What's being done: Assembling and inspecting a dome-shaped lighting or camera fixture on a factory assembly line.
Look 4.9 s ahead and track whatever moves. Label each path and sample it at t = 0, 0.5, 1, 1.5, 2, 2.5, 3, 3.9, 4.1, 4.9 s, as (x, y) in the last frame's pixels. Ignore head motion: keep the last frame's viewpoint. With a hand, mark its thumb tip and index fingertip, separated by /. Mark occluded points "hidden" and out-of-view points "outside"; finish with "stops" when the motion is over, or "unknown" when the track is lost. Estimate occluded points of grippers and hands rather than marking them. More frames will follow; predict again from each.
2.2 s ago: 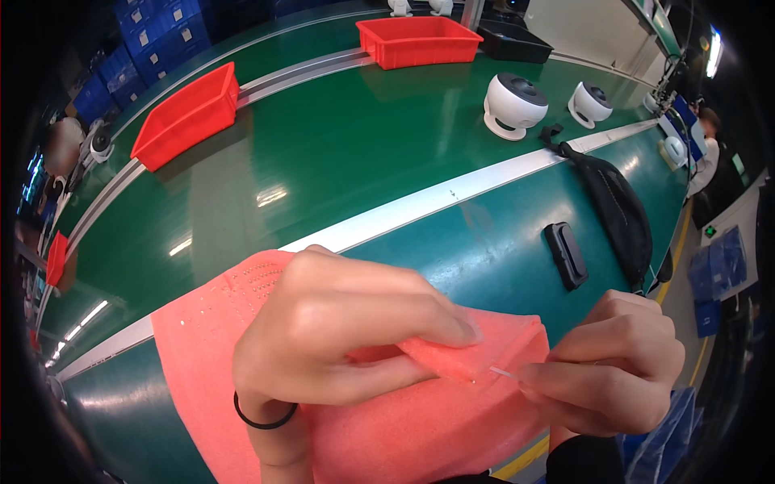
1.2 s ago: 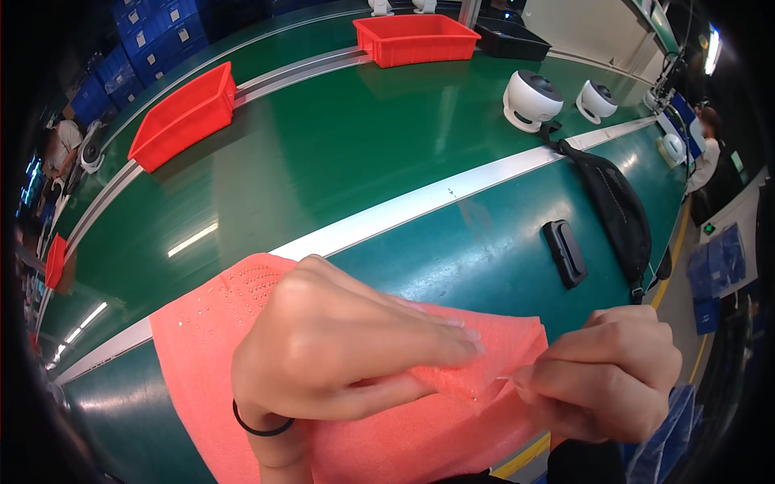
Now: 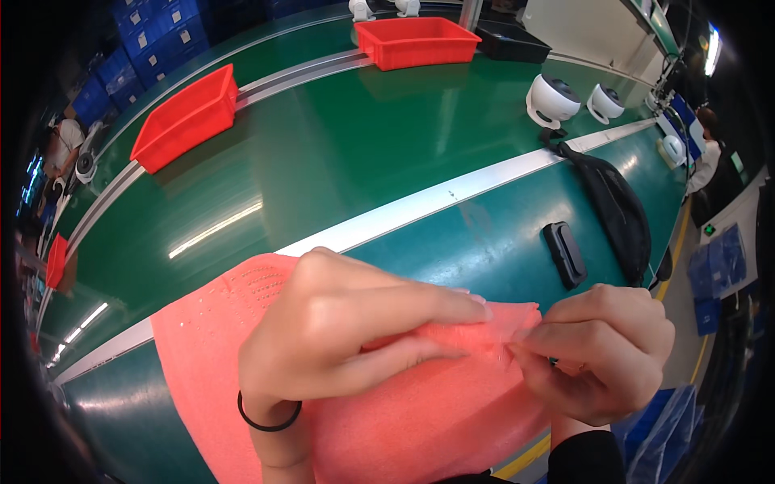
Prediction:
pink foam sheet: (333, 399) (341, 393) (353, 383) (352, 384) (350, 384) (360, 389) (365, 392) (366, 398) (365, 396) (353, 400)
thin metal pin: (511, 345) (518, 325) (518, 317) (518, 310) (539, 308) (543, 317) (554, 334) hidden hidden (543, 340)
left hand: (434, 348)/(458, 310) (457, 335)/(469, 299) (459, 311)/(485, 285) (438, 321)/(486, 286) (434, 316)/(493, 283) (438, 316)/(501, 284) (452, 329)/(493, 292) (475, 350)/(508, 324) (462, 341)/(493, 313) (453, 342)/(487, 313)
right hand: (521, 348)/(535, 340) (535, 331)/(543, 314) (524, 319)/(523, 299) (533, 317)/(542, 301) (546, 323)/(556, 302) (540, 321)/(553, 307) (547, 348)/(587, 345) (520, 361)/(549, 354) (517, 344)/(539, 341) (550, 340)/(561, 333)

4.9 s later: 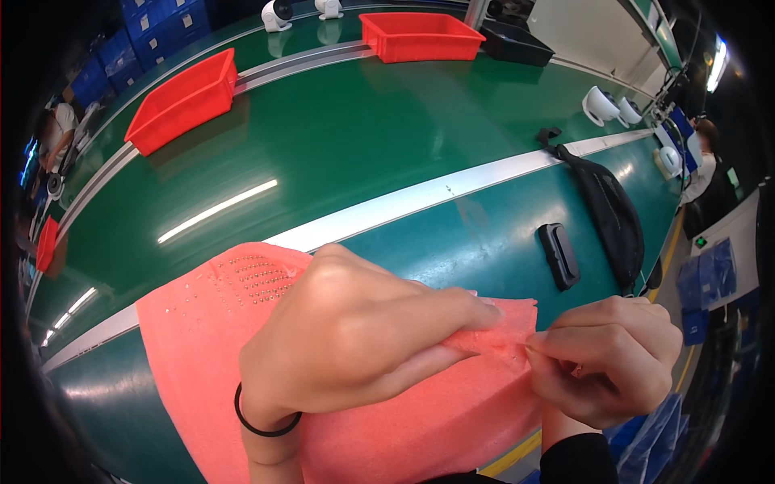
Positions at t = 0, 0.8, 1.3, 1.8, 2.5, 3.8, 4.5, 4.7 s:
pink foam sheet: (327, 394) (326, 399) (356, 419) (352, 402) (321, 381) (315, 368) stops
thin metal pin: (523, 345) hidden hidden hidden hidden hidden (497, 269) (491, 268)
left hand: (431, 341)/(467, 314) (419, 353)/(458, 323) (419, 346)/(452, 329) (442, 334)/(462, 306) (427, 322)/(439, 305) (420, 298)/(435, 278) (422, 285)/(435, 262) (422, 283)/(434, 261)
right hand: (530, 346)/(541, 339) (499, 361)/(512, 353) (492, 373)/(510, 356) (507, 341)/(514, 337) (503, 342)/(510, 321) (484, 304)/(487, 286) (506, 287)/(508, 266) (507, 284)/(507, 260)

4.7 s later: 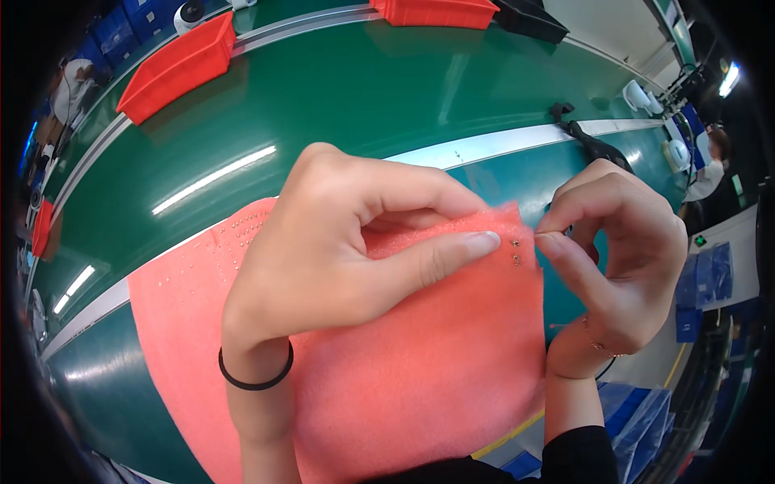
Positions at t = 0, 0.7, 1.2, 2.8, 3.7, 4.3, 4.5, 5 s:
pink foam sheet: (337, 341) (338, 339) (335, 338) (326, 335) stops
thin metal pin: (536, 234) hidden hidden (445, 226) (469, 222) (459, 219) (456, 218) (461, 240)
left hand: (465, 245)/(477, 221) (456, 243)/(473, 222) (455, 235)/(463, 217) (428, 219)/(434, 199) (433, 223)/(447, 194) (429, 221)/(440, 195) (431, 220)/(439, 196) (430, 230)/(433, 218)
right hand: (551, 252)/(555, 225) (531, 259)/(536, 230) (515, 256)/(506, 233) (468, 224)/(468, 208) (497, 226)/(498, 219) (483, 221)/(486, 218) (481, 216)/(488, 213) (487, 238)/(494, 234)

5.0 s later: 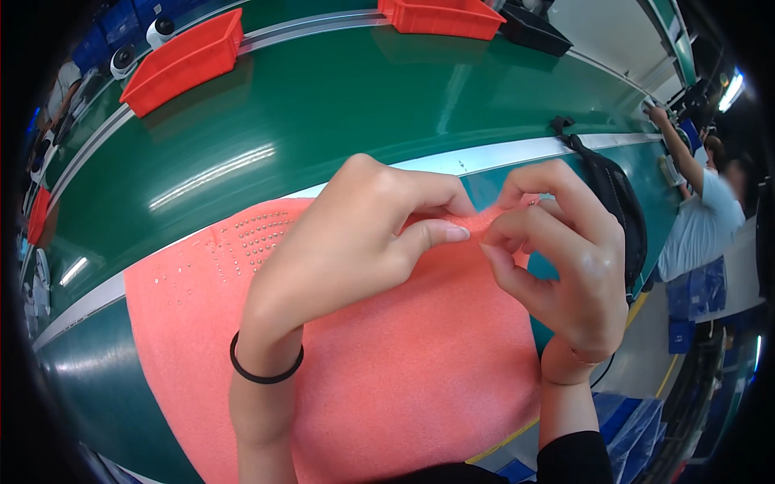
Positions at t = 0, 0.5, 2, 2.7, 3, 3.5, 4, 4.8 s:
pink foam sheet: (333, 339) (333, 339) (333, 336) (333, 332) (332, 328) (332, 325) (336, 324) (316, 319)
left hand: (449, 233)/(451, 222) (432, 236)/(449, 231) (444, 216)/(458, 165) (430, 209)/(436, 130) (435, 200)/(442, 156) (442, 195)/(431, 183) (415, 212)/(417, 177) (403, 225)/(384, 160)
right hand: (504, 242)/(514, 237) (502, 253)/(510, 251) (487, 233)/(487, 191) (485, 215)/(491, 190) (471, 197)/(472, 170) (470, 189)/(472, 171) (467, 187)/(456, 157) (443, 109)/(430, 103)

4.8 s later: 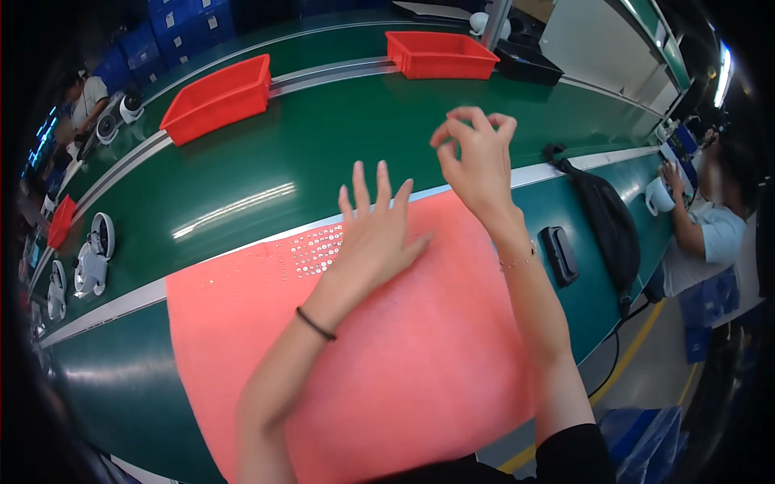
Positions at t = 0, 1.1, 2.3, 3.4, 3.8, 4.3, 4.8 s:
white camera base with motor and stand: (90, 270) (90, 270) (90, 270) (90, 270) (141, 233) (141, 207) (194, 240)
white dome cover with black face: (102, 235) (102, 235) (102, 235) (102, 235) (161, 196) (177, 177) (233, 373)
left hand: (424, 242)/(407, 190) (382, 401)/(372, 348) (382, 401)/(371, 351) (169, 223)/(181, 217) (137, 247)/(152, 246) (116, 223)/(141, 217) (167, 218)/(195, 210)
right hand: (452, 146)/(441, 142) (301, 337)/(297, 331) (301, 339)/(298, 333) (308, 327)/(293, 320) (315, 325)/(299, 319) (287, 274)/(235, 241) (360, 359)/(363, 354)

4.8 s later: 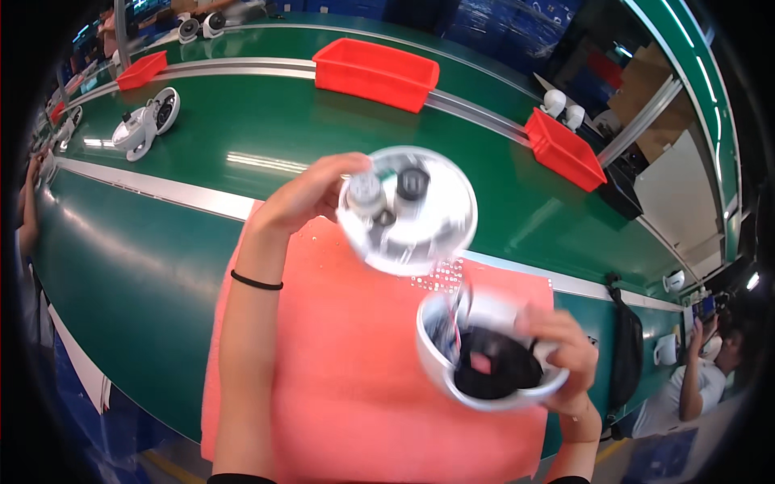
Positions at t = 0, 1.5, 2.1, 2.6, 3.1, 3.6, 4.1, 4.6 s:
white camera base with motor and stand: (407, 211) (382, 417) (382, 417) (382, 417) (378, 411) (382, 419) stops
white dome cover with black face: (490, 351) (418, 479) (400, 480) (411, 461) (392, 445) stops
left hand: (361, 163)/(377, 173) outside/(331, 471) outside/(335, 467) outside/(359, 443) outside/(326, 437) (362, 467)/(293, 442) (343, 465)/(295, 438) (359, 466)/(288, 441)
right hand: (516, 365)/(539, 360) outside/(468, 433) outside/(441, 446) outside/(453, 423) (439, 483)/(437, 421) (426, 401)/(457, 403) (426, 407)/(460, 408) outside/(399, 468)

